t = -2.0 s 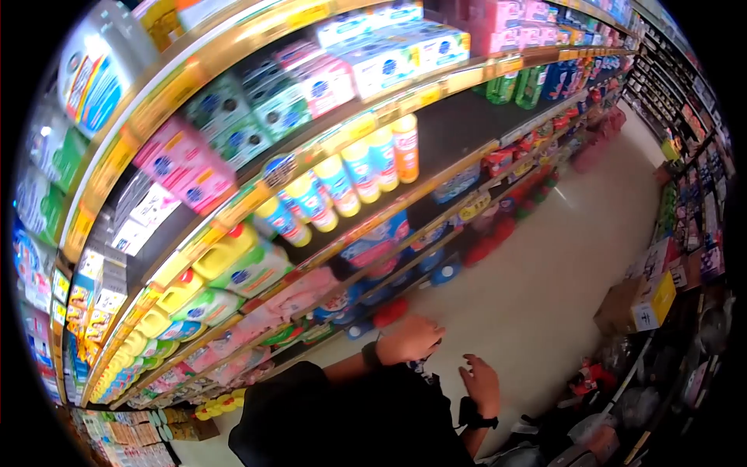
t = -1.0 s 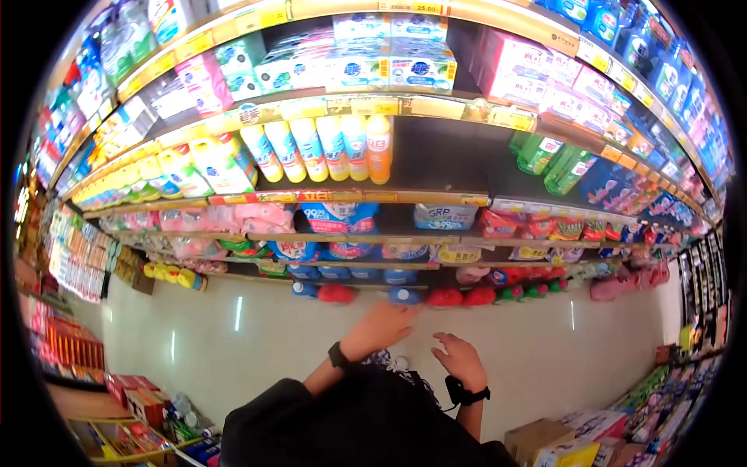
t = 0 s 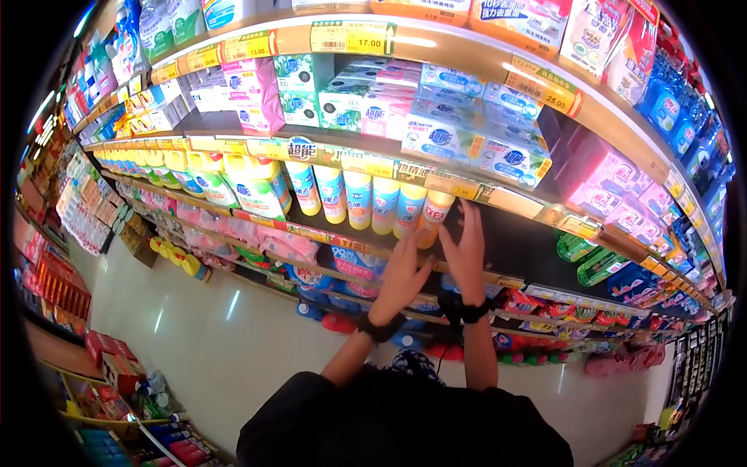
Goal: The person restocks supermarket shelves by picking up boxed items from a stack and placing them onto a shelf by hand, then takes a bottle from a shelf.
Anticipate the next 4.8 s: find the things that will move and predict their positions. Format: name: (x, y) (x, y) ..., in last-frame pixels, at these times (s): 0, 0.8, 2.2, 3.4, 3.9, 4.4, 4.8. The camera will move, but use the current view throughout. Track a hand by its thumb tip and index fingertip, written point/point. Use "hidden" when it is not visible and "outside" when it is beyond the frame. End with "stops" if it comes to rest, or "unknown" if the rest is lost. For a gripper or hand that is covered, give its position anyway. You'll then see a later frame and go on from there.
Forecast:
orange dish soap bottle with yellow cap: (433, 217) (470, 241) (242, 343) (113, 295) (92, 277) (77, 266) (73, 268)
left hand: (429, 260)/(423, 230) (476, 258)/(466, 239) (247, 365)/(238, 353) (112, 294)/(110, 292) (89, 277)/(89, 274) (79, 267)/(79, 269) (75, 269)/(75, 269)
right hand: (442, 227)/(458, 202) (481, 252)/(489, 231) (221, 336)/(208, 305) (103, 293)/(100, 284) (81, 274)/(81, 267) (67, 260)/(69, 256) (61, 261)/(62, 258)

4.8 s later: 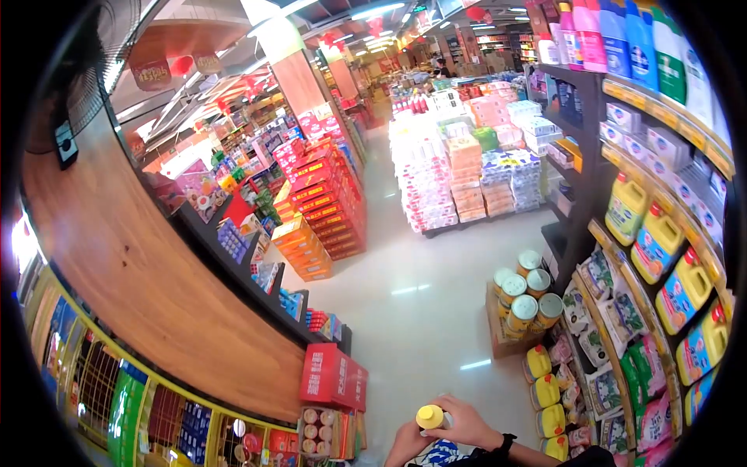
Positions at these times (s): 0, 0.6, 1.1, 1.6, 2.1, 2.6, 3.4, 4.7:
orange dish soap bottle with yellow cap: (432, 419) (378, 231) (353, 175) (323, 170) (301, 159) (293, 156) (281, 152) (282, 157)
left hand: (440, 430)/(433, 414) (416, 280)/(414, 265) (381, 218)/(377, 210) (349, 199)/(344, 197) (323, 180)/(321, 179) (309, 178)/(307, 178) (297, 171)/(297, 170) (297, 176)/(295, 175)
right hand: (424, 430)/(428, 408) (393, 264)/(396, 264) (363, 198)/(366, 202) (332, 190)/(334, 192) (313, 173)/(314, 176) (299, 171)/(300, 173) (288, 161)/(288, 165) (287, 160)/(287, 164)

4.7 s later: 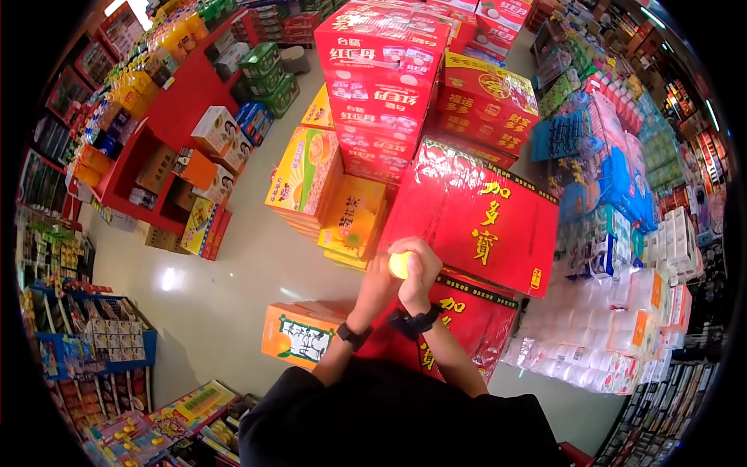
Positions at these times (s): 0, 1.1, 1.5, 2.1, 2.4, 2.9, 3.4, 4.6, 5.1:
orange dish soap bottle with yellow cap: (400, 265) (394, 314) (405, 290) (417, 303) hidden hidden hidden hidden hidden
left hand: (401, 275)/(395, 260) (402, 277)/(392, 261) (398, 280)/(394, 255) (455, 426)/(463, 411) outside/(492, 461) outside outside unknown
right hand: (411, 252)/(398, 253) (402, 263)/(394, 256) (466, 364)/(460, 352) outside outside outside outside unknown

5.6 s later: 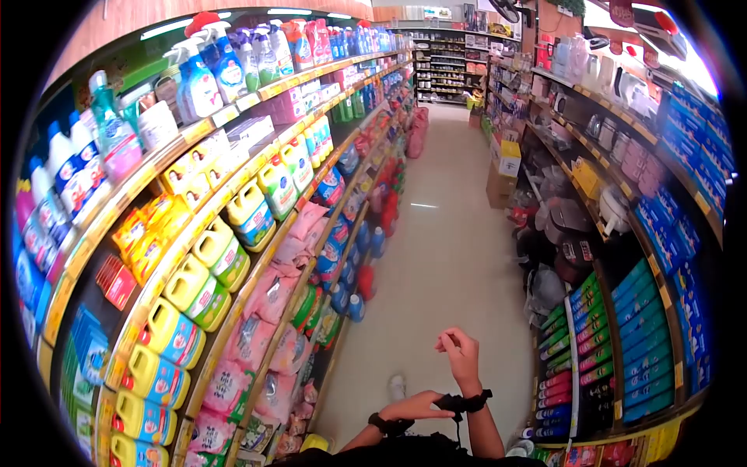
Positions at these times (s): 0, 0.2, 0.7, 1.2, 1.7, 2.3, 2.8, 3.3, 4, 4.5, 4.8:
yellow dish soap bottle: hidden hidden (325, 134) (325, 134) (325, 134) (325, 134) (328, 134) (346, 135) (384, 180) (403, 228) (390, 268)
left hand: (453, 417)/(452, 411) (442, 349)/(438, 352) (426, 264)/(426, 273) (413, 180)/(414, 185) (373, 136)/(375, 137) (346, 126)/(334, 124) (339, 124)/(328, 123) (355, 128)/(347, 126) (391, 164)/(383, 176) (400, 211)/(398, 225) (388, 247)/(391, 265)
right hand: (444, 336)/(440, 339) (427, 287)/(428, 287) (408, 213)/(407, 216) (405, 166)/(405, 168) (389, 142)/(389, 143) (333, 117)/(329, 113) (326, 119)/(321, 117) (359, 127)/(356, 125) (372, 160)/(375, 164) (380, 219)/(393, 224) (356, 265)/(373, 272)

